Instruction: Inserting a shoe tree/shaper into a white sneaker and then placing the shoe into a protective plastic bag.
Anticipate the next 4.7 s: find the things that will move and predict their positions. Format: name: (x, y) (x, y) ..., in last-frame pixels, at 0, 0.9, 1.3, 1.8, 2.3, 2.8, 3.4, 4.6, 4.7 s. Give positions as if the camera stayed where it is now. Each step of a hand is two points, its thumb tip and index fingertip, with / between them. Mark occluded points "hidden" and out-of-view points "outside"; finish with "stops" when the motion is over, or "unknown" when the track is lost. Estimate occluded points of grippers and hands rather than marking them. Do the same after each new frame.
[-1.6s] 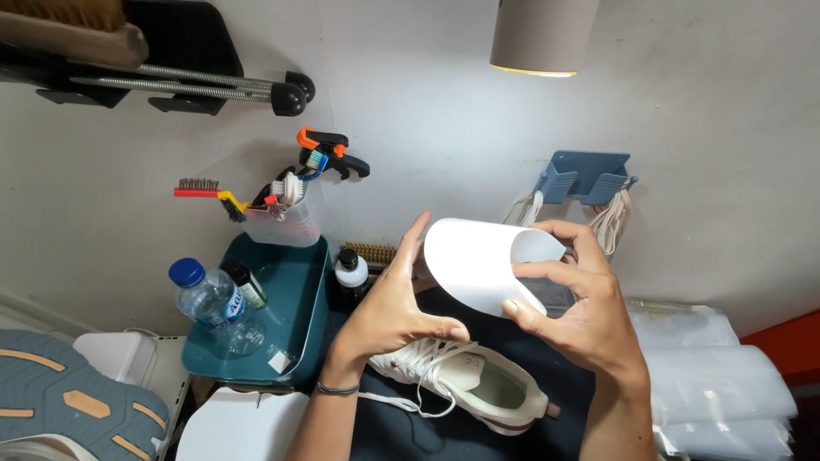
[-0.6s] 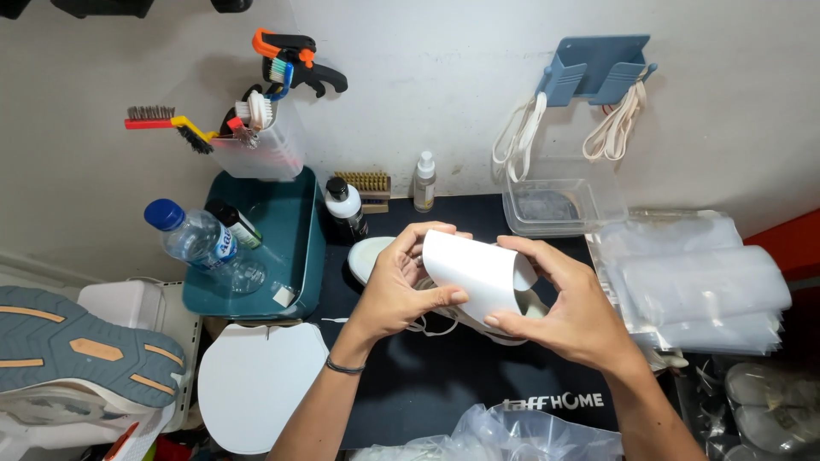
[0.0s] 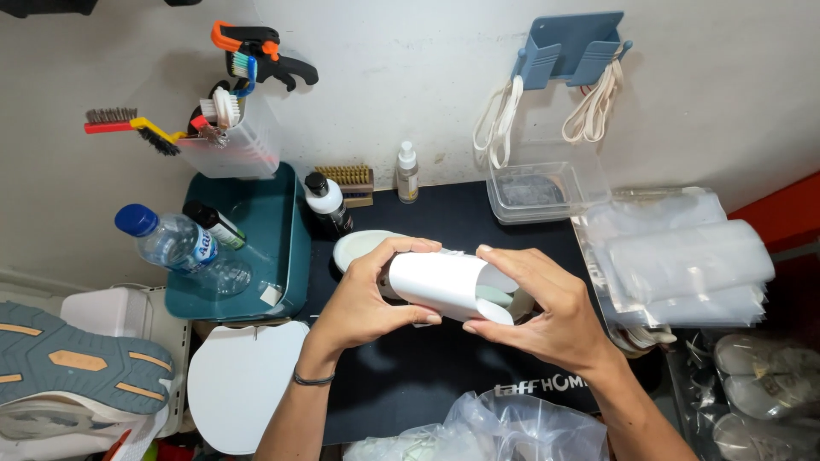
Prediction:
white cardboard shoe shaper: (448, 284) (531, 274) (504, 292) (478, 283) (479, 281) (472, 277) (471, 282) (458, 333) (457, 332)
white sneaker: (372, 252) (420, 273) (430, 269) (424, 271) (424, 272) (422, 272) (428, 273) (433, 299) (433, 300)
left hand: (440, 322)/(430, 251) (466, 278)/(454, 260) (455, 262)/(450, 269) (451, 265)/(445, 280) (453, 265)/(447, 277) (458, 266)/(449, 279) (438, 285)/(428, 281) (459, 351)/(418, 295) (456, 348)/(417, 292)
right hand: (471, 318)/(482, 251) (551, 302)/(560, 240) (519, 322)/(519, 265) (471, 305)/(481, 262) (481, 310)/(499, 282) (456, 304)/(473, 299) (483, 311)/(485, 319) (479, 339)/(482, 309) (474, 361)/(480, 304)

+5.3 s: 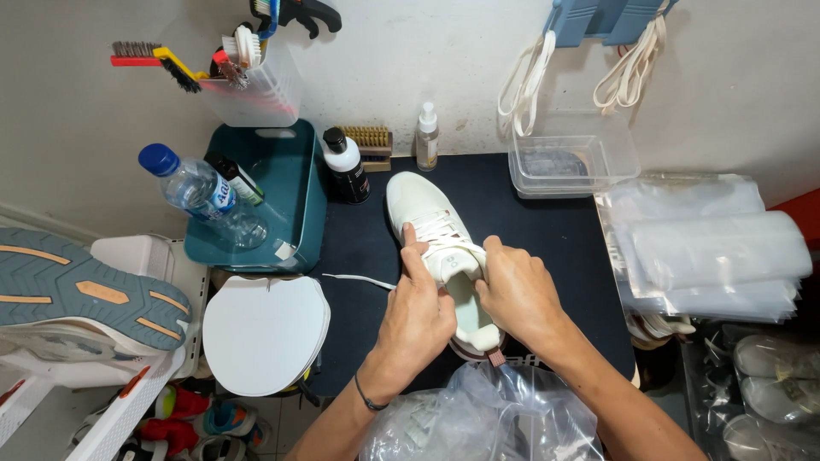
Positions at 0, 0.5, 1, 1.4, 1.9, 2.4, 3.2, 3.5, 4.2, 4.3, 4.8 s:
left hand: (435, 301)/(427, 256) (441, 296)/(406, 258) (417, 282)/(408, 268) (419, 275)/(409, 267) (416, 271)/(404, 260) (410, 263)/(403, 256) (413, 271)/(406, 267) (412, 269)/(405, 264) (414, 265)/(403, 256) (414, 264)/(403, 257) (383, 273)/(383, 276)
right hand: (484, 284)/(491, 262) (482, 285)/(487, 263) (482, 277)/(488, 264) (482, 270)/(487, 264) (477, 261)/(481, 249) (474, 264)/(476, 247) (481, 268)/(478, 256) (480, 265)/(477, 254) (470, 258)/(478, 252) (469, 261)/(476, 250) (460, 273)/(457, 227)

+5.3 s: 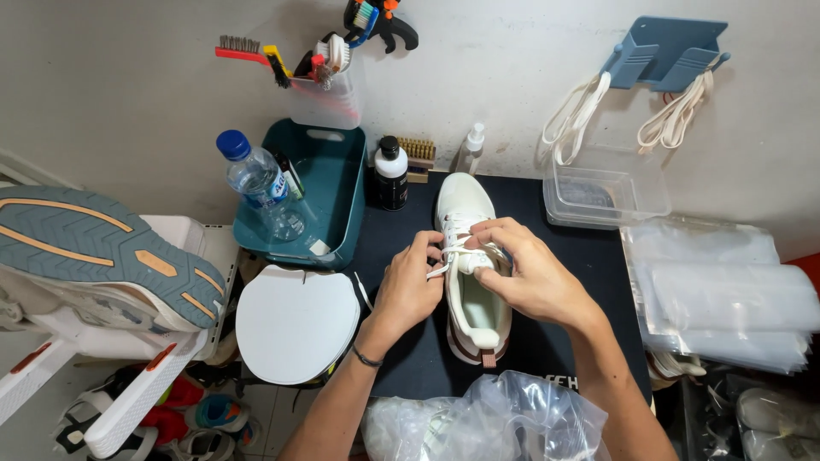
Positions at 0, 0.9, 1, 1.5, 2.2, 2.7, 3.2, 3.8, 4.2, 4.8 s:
left hand: (437, 267)/(441, 237) (424, 220)/(432, 240) (433, 215)/(440, 238) (464, 221)/(478, 238) (417, 249)/(430, 266) (459, 269)/(472, 279) (476, 288)/(488, 290) (460, 281)/(444, 250) (456, 274)/(449, 251) (462, 317)/(442, 284)
right hand: (482, 275)/(471, 252) (490, 249)/(471, 236) (486, 250)/(469, 231) (473, 263)/(468, 268) (470, 289)/(460, 284) (478, 319)/(464, 314) (502, 314)/(483, 311) (500, 279)/(506, 253) (505, 274)/(509, 258) (524, 275)/(526, 242)

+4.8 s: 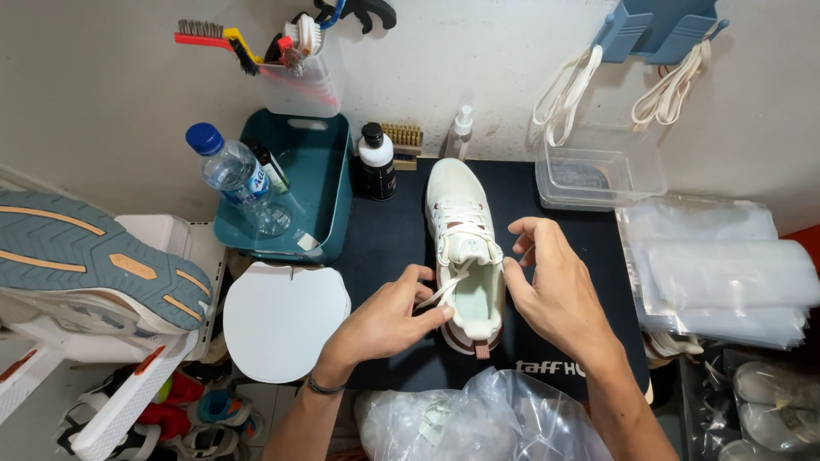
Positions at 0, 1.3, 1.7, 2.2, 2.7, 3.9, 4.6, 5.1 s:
clear zip bag of sachets: (477, 420) (477, 420) (477, 420) (477, 420) (477, 420) (483, 455) (468, 446) (472, 457)
left hand: (450, 310)/(430, 276) (439, 265)/(429, 237) (450, 266)/(434, 222) (441, 263)/(435, 218) (466, 286)/(435, 237) (537, 418)/(512, 425) (520, 412)/(510, 413) (507, 386)/(498, 394)
right hand: (514, 264)/(515, 230) (509, 281)/(501, 277) (476, 280)/(493, 302) (485, 283)/(488, 293) (510, 279)/(491, 275) (509, 438)/(512, 434) (489, 420)/(495, 424) (483, 454)/(500, 459)

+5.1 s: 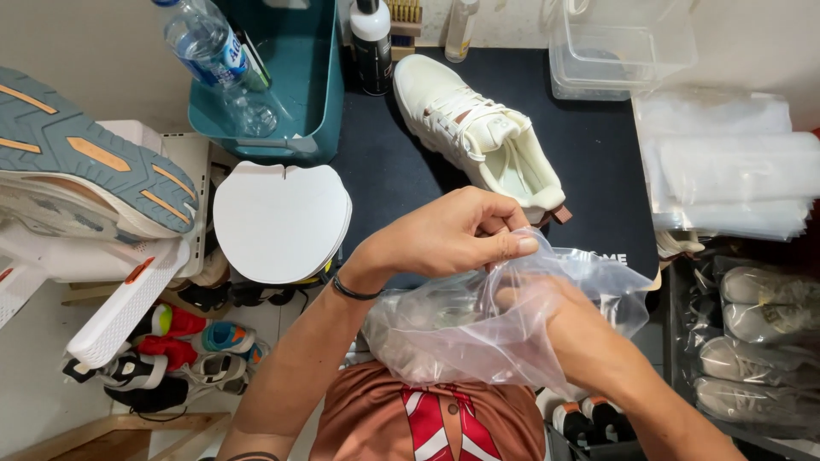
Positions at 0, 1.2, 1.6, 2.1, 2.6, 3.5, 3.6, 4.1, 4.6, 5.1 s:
clear zip bag of sachets: (493, 323) (513, 303) (508, 311) (505, 320) (505, 320) (469, 283) (466, 280) (478, 262) (465, 274) (454, 287)
small silica gel sachet: hidden (518, 169) (508, 177) (509, 181) stops
left hand: (534, 244)/(521, 258) (521, 267)/(516, 268) (509, 263)/(505, 260) (498, 254)/(495, 252) (503, 237)/(505, 239) (376, 204)/(361, 204) (361, 193)/(352, 198) (381, 231)/(378, 226) (344, 260)/(358, 264) (337, 270)/(349, 279)
right hand: (500, 328)/(519, 330) (587, 168)/(564, 167) (522, 180)/(506, 182) (519, 178)/(521, 164) (552, 158)/(539, 141) (628, 260)/(581, 227) (595, 231)/(581, 238) (649, 218)/(619, 227) (584, 256)/(555, 269) (570, 264)/(544, 279)

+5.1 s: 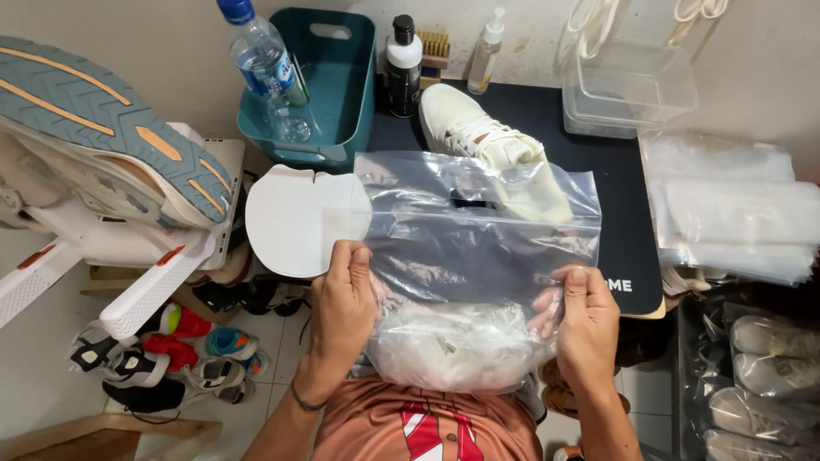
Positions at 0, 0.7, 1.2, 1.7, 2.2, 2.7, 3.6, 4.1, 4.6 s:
left hand: (360, 254)/(369, 266) (361, 286)/(359, 296) (374, 277)/(361, 283) (429, 293)/(425, 276) (459, 311)/(462, 253) (513, 256)/(515, 223) (556, 224)/(564, 188) (545, 228)/(555, 187) (533, 224)/(554, 185)
right hand: (579, 270)/(553, 284) (548, 296)/(524, 317) (562, 290)/(559, 327) (527, 306)/(527, 298) (462, 307)/(464, 254) (569, 246)/(568, 252) (563, 234)/(560, 235) (558, 233)/(553, 237) (547, 236)/(543, 239)

